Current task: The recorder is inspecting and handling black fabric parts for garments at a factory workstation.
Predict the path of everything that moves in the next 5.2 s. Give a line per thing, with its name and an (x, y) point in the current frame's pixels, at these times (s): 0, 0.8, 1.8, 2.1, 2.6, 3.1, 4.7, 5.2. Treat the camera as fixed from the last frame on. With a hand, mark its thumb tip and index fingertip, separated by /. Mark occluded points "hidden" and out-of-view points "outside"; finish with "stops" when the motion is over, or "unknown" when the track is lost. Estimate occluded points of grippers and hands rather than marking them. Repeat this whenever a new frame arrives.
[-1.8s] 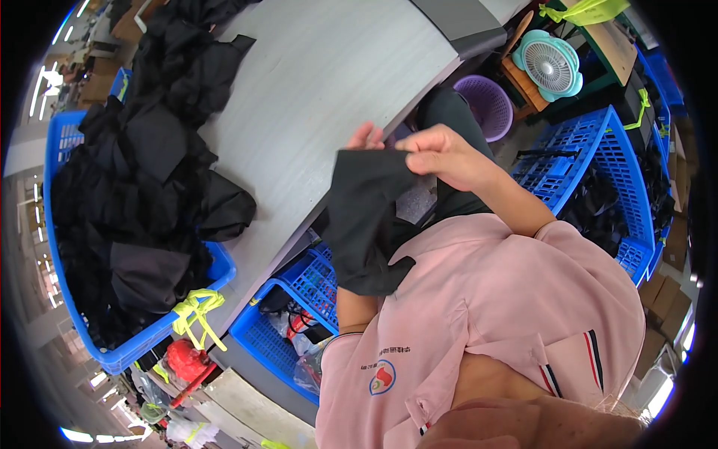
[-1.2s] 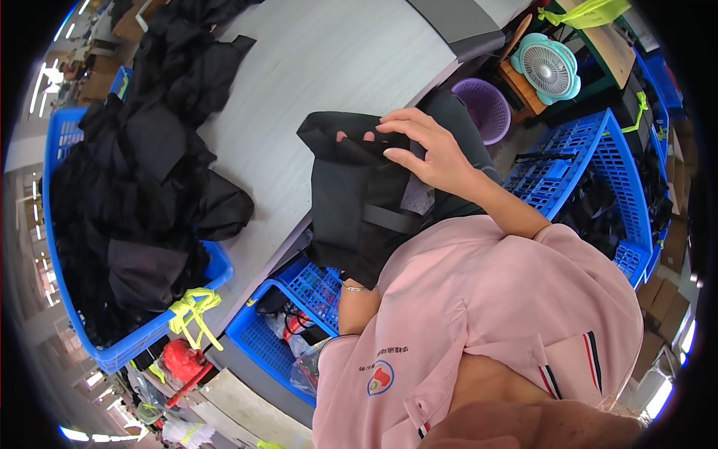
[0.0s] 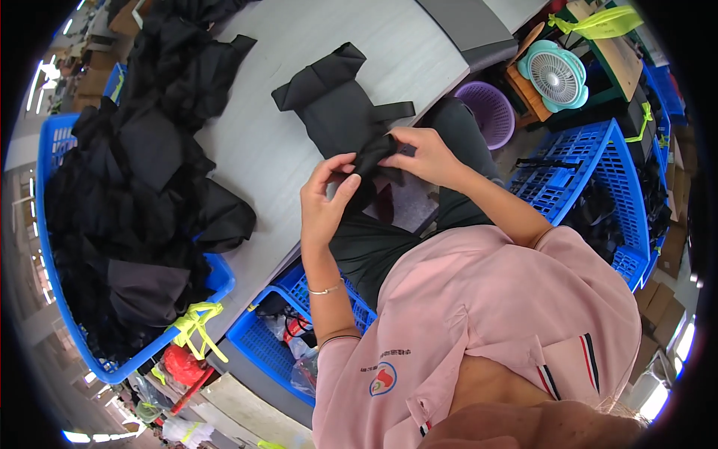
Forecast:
black fabric sleeve with strap loop: (340, 121) (347, 131) (343, 87) (335, 83) (327, 77) (324, 84) (354, 73) (386, 84)
dark gray rectangular panel: (469, 25) (469, 25) (469, 25) (469, 25) (453, 5) (442, 56) hidden hidden
left hand: (351, 179)/(340, 157) (402, 178)/(384, 170) (347, 127)/(345, 98) (335, 90)/(328, 89) (328, 90)/(303, 83) (436, 131)/(433, 101) (407, 153)/(418, 138) (406, 166)/(355, 140)
right hand: (388, 154)/(386, 143) (391, 135)/(382, 123) (408, 106)/(408, 90) (384, 161)/(380, 154) (446, 32)/(455, 24) (485, 112)/(489, 104) (395, 139)/(394, 131) (418, 99)/(410, 89)

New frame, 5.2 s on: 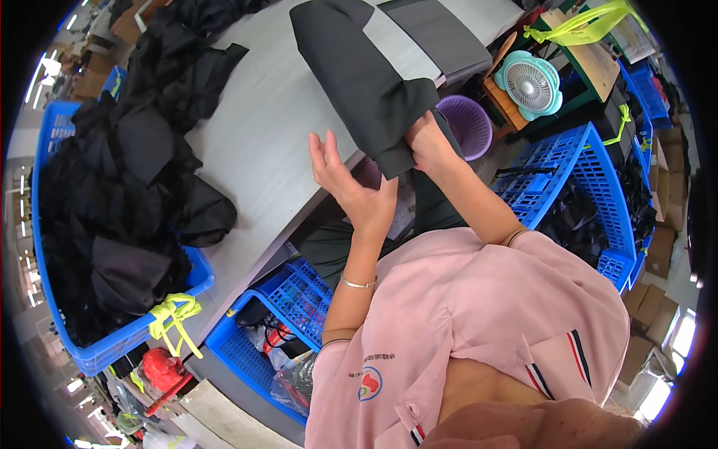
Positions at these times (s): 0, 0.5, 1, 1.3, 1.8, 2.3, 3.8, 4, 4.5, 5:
black fabric sleeve with strap loop: (361, 88) (370, 89) (365, 93) (365, 86) (353, 98) (345, 105) (375, 149) (377, 147) (384, 155) (380, 156)
left hand: (378, 160)/(330, 132) (374, 152)/(370, 115) (380, 163)/(363, 123) (353, 170)/(338, 143) (379, 174)/(379, 165) (372, 175)/(370, 167) (318, 131)/(302, 115) (304, 142)/(293, 133) (313, 135)/(313, 141) (316, 131)/(319, 133)
right hand: (390, 99)/(384, 93) (399, 95)/(381, 97) (385, 105)/(370, 109) (374, 112)/(371, 101) (362, 168)/(357, 153) (356, 165)/(343, 152) (422, 162)/(421, 156) (428, 161)/(428, 158) (439, 162)/(435, 151) (443, 171)/(436, 167)

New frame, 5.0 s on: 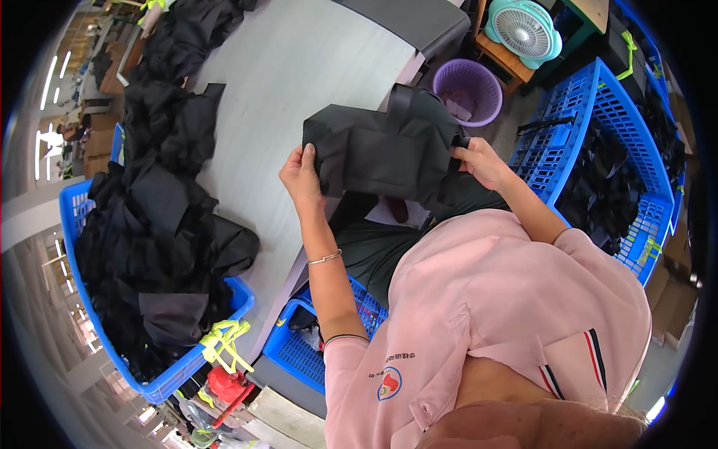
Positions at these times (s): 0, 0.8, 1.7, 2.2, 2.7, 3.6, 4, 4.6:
black fabric sleeve with strap loop: (379, 153) (363, 151) (352, 159) (402, 155) hidden hidden hidden hidden
black fabric sleeve with strap loop: (233, 247) (233, 247) (233, 247) (233, 247) (233, 247) (287, 172) (301, 146) (357, 127)
left hand: (311, 144)/(314, 145) (291, 168)/(293, 173) (281, 169)/(285, 168) (324, 184)/(320, 170) (277, 186)/(271, 179) (319, 196)/(298, 182) (305, 179)/(291, 155) (404, 166)/(404, 147)
right hand: (450, 151)/(442, 147) (425, 127)/(426, 131) (422, 140)/(419, 120) (463, 149)/(460, 137) (611, 174)/(609, 168) (335, 188)/(323, 181) (339, 166)/(331, 159) (383, 160)/(373, 150)

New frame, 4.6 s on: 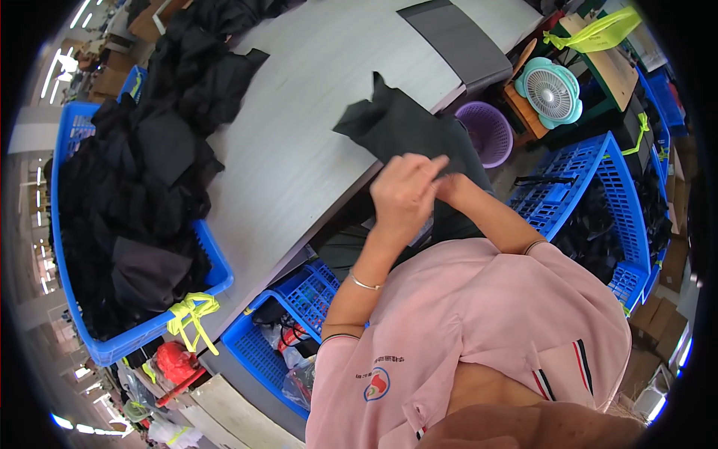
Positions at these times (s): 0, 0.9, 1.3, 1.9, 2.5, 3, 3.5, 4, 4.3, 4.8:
black fabric sleeve with strap loop: (402, 132) (445, 132) (383, 143) (394, 173) (433, 200) (400, 194) (374, 217) (369, 223) (371, 199) (362, 201)
left hand: (432, 180)/(439, 162) (472, 204)/(440, 163) (342, 127)/(347, 121) (370, 144)/(368, 149) (378, 185)/(395, 172) (394, 200)/(396, 184) (389, 215)/(390, 199) (370, 219)/(371, 204) (377, 203)/(378, 188) (368, 200)/(369, 186)
right hand: (403, 172)/(395, 160) (394, 57)/(385, 58) (371, 150)/(364, 142) (391, 140)/(399, 101) (394, 151)/(387, 151) (380, 227)/(376, 228) (383, 171)/(388, 141) (409, 154)/(395, 162) (394, 109)/(377, 102) (396, 170)/(383, 164)

